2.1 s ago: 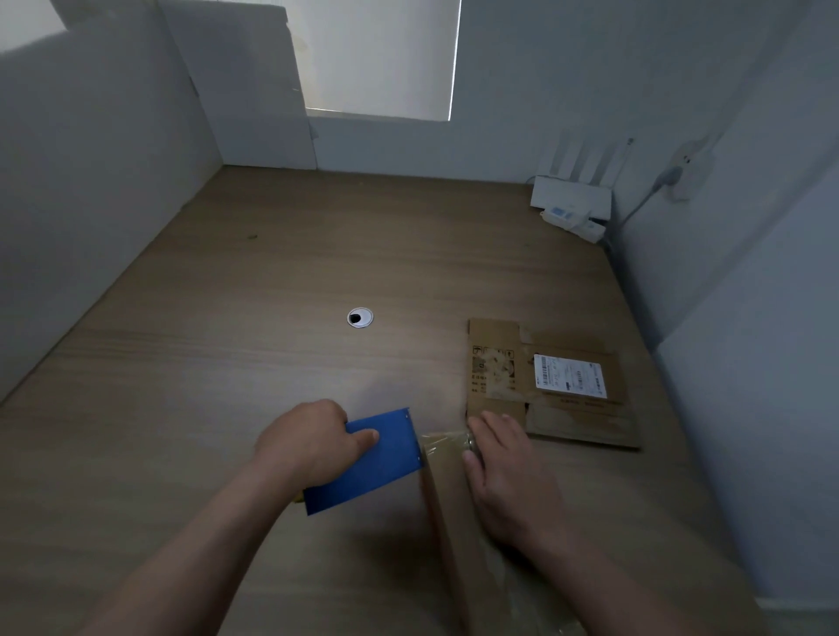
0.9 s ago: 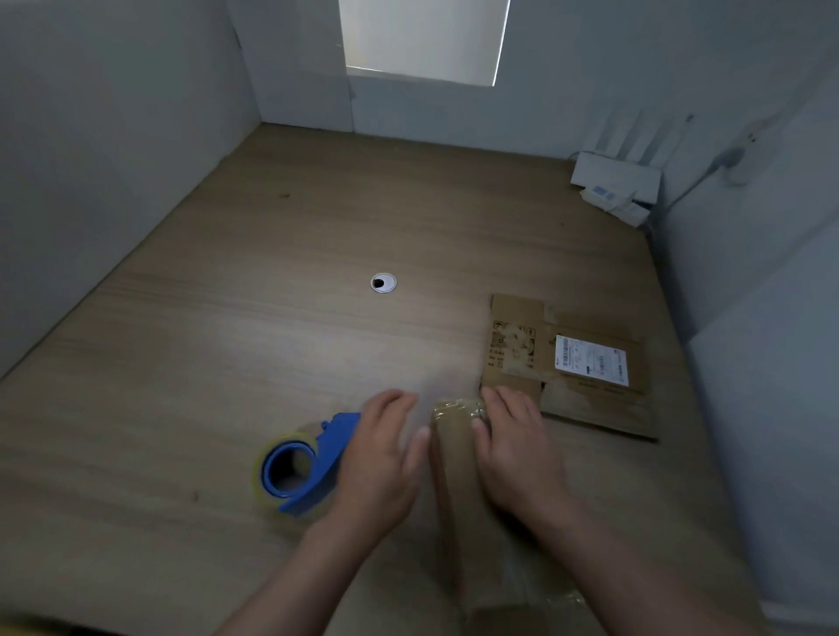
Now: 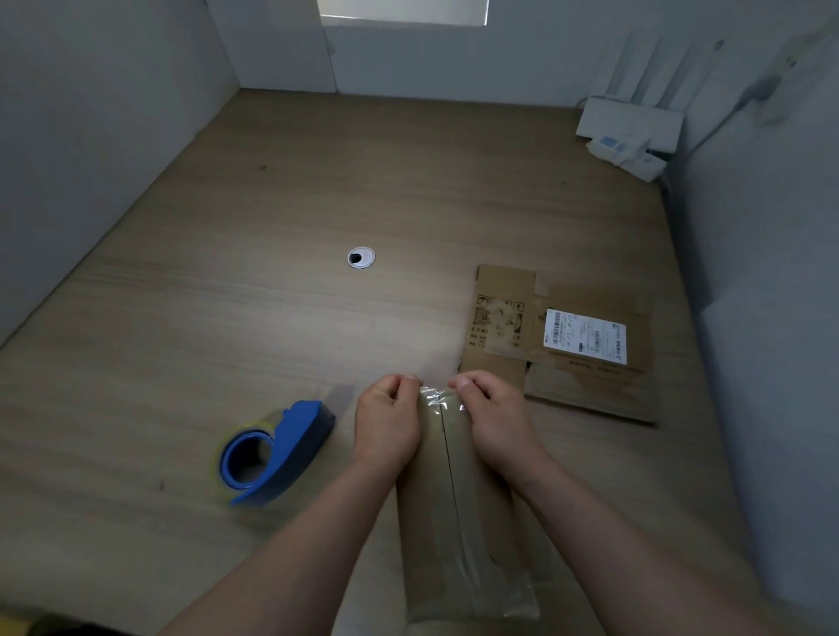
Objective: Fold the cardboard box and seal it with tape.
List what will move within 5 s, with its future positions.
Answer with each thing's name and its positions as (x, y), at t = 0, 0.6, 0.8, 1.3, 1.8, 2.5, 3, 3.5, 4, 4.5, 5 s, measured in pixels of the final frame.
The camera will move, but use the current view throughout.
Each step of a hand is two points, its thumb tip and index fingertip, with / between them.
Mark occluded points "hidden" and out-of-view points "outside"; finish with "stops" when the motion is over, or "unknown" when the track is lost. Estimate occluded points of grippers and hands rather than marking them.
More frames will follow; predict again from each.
narrow cardboard box with red print: (459, 505) (438, 548) (437, 551) (438, 536) (436, 541) (499, 579) (506, 567) (496, 563) (486, 590) (464, 506) outside
left hand: (410, 374)/(423, 388) (465, 431)/(434, 422) (461, 447)/(433, 418) (424, 403)/(425, 423) (388, 470)/(377, 430) (451, 484)/(452, 468) (458, 470)/(457, 465) (441, 500)/(427, 484) (412, 491)/(426, 506) (382, 528)/(372, 461) outside/(387, 634)
right hand: (458, 378)/(447, 394) (476, 413)/(463, 442) (474, 411)/(462, 436) (469, 409)/(458, 434) (521, 439)/(510, 480) (608, 540)/(609, 556) (588, 542)/(648, 487) (558, 526)/(575, 465) (576, 542)/(586, 519) (588, 551)/(588, 542) outside/(504, 585)

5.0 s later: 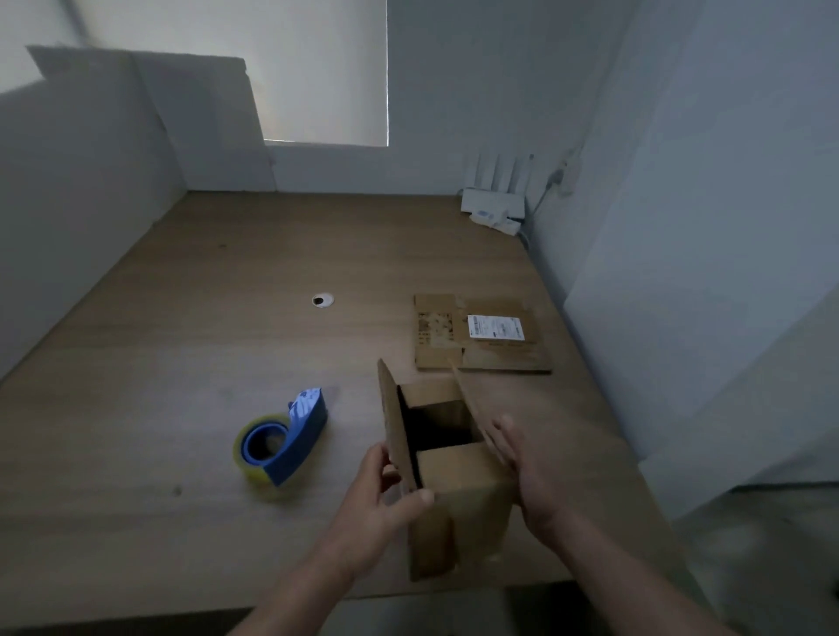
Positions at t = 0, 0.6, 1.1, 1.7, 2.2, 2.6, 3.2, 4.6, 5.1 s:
narrow cardboard box with red print: (448, 472) (463, 473) (452, 439) outside hidden hidden hidden hidden hidden
left hand: (437, 500)/(417, 449) (468, 516)/(429, 438) (441, 480)/(393, 409) outside unknown
right hand: (500, 411)/(476, 423) (484, 499)/(478, 429) (454, 438)/(444, 383) outside unknown

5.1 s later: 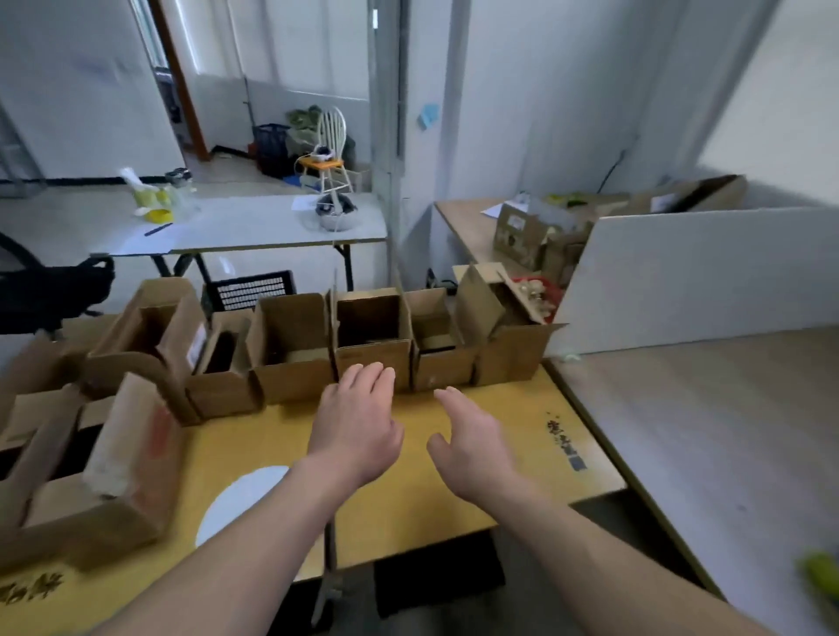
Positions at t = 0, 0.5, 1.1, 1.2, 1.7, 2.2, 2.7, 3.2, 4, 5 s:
left hand: (393, 412)/(390, 365) (674, 436)/(676, 399) outside outside outside outside outside outside outside outside
right hand: (434, 430)/(436, 383) (726, 471)/(740, 432) outside outside outside outside outside outside outside outside

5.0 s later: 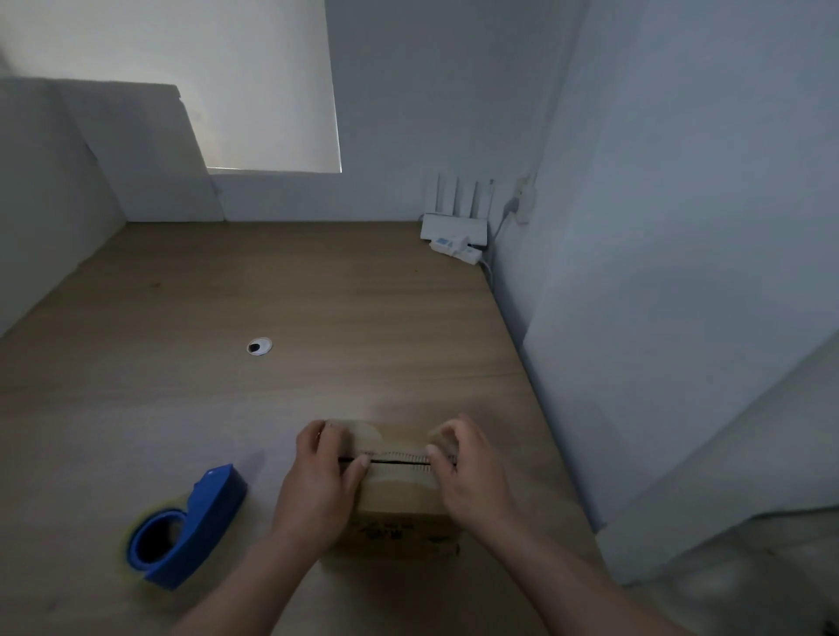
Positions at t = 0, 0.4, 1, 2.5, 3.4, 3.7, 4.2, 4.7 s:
blue tape dispenser: (187, 527) (187, 527) (187, 527) (187, 527) (240, 430) (310, 449) (314, 450) (310, 430)
cardboard box with white label and black print: (393, 485) (379, 480) (369, 478) (336, 480) (338, 482) (354, 499) stops
left hand: (364, 449)/(351, 434) (343, 445)/(337, 420) (335, 443)/(329, 424) (246, 489)/(217, 458) (236, 472)/(221, 462) (282, 481)/(276, 472) (283, 482)/(276, 468) (304, 424)/(286, 436)
right hand: (428, 444)/(437, 439) (412, 434)/(415, 424) (404, 436)/(412, 422) (335, 487)/(367, 450) (359, 446)/(361, 449) (377, 441)/(368, 435) (360, 437)/(357, 432) (390, 417)/(383, 431)

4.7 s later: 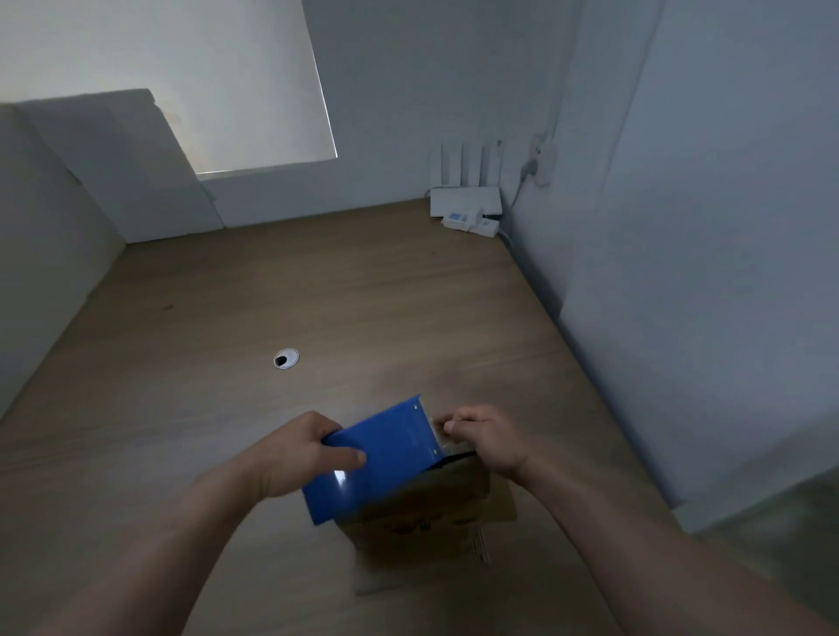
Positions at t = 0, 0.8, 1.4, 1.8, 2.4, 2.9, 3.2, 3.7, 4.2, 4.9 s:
blue tape dispenser: (372, 459) (343, 452) (344, 464) (349, 468) (391, 463) (406, 463) (408, 460) (405, 459) (290, 472) (257, 493)
cardboard box with white label and black print: (422, 511) (418, 498) (411, 504) (415, 507) (416, 518) (418, 520) (418, 517) (413, 519) (413, 495) (392, 514)
left hand: (366, 456)/(345, 466) (358, 421)/(331, 448) (366, 434)/(335, 455) (370, 438)/(338, 459) (413, 434)/(387, 449) (427, 436)/(396, 448) (428, 434)/(398, 445) (430, 434)/(400, 442) (315, 445)/(287, 468) (292, 460)/(266, 482)
right hand: (448, 426)/(443, 442) (430, 408)/(439, 425) (431, 430)/(442, 447) (448, 438)/(457, 462) (480, 447)/(477, 466) (496, 462)/(487, 483) (492, 459)/(477, 481) (476, 434)/(482, 418) (474, 437)/(478, 403) (404, 519)/(426, 452)

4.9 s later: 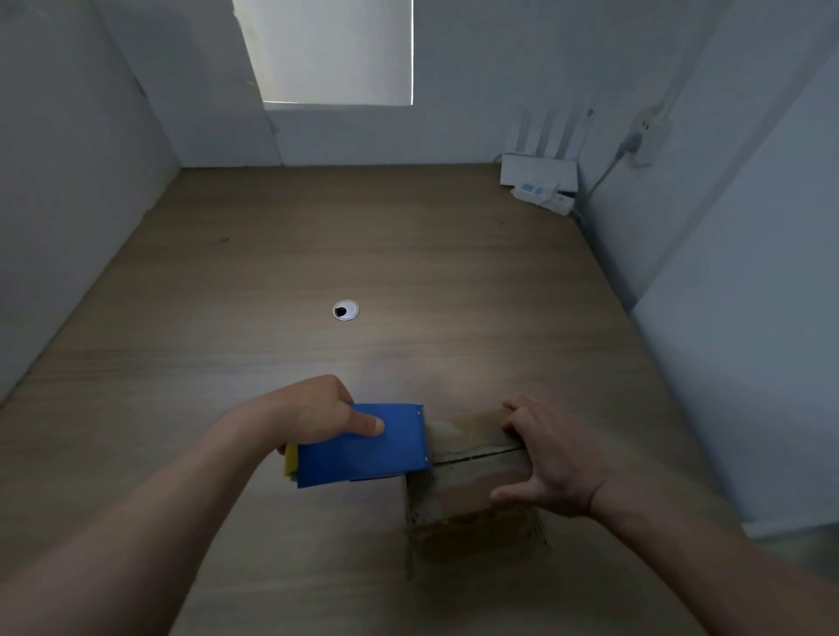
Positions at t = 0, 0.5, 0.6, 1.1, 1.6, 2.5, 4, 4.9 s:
blue tape dispenser: (359, 446) (359, 447) (359, 453) (354, 475) (314, 488) (344, 475) (315, 421) (377, 423)
cardboard box with white label and black print: (472, 485) (477, 481) (475, 485) (476, 481) (472, 486) (473, 484) (460, 473) (487, 500)
left hand: (383, 416)/(350, 434) (383, 415)/(346, 434) (381, 422)/(345, 442) (370, 444)/(342, 464) (333, 460)/(309, 478) (370, 448)/(329, 458) (309, 405)/(282, 440) (368, 408)/(334, 430)
right hand: (490, 493)/(508, 429) (488, 471)/(489, 402) (490, 470)/(489, 403) (499, 436)/(489, 408) (498, 438)/(488, 407) (496, 437)/(488, 409) (437, 489)/(443, 403) (458, 397)/(449, 367)

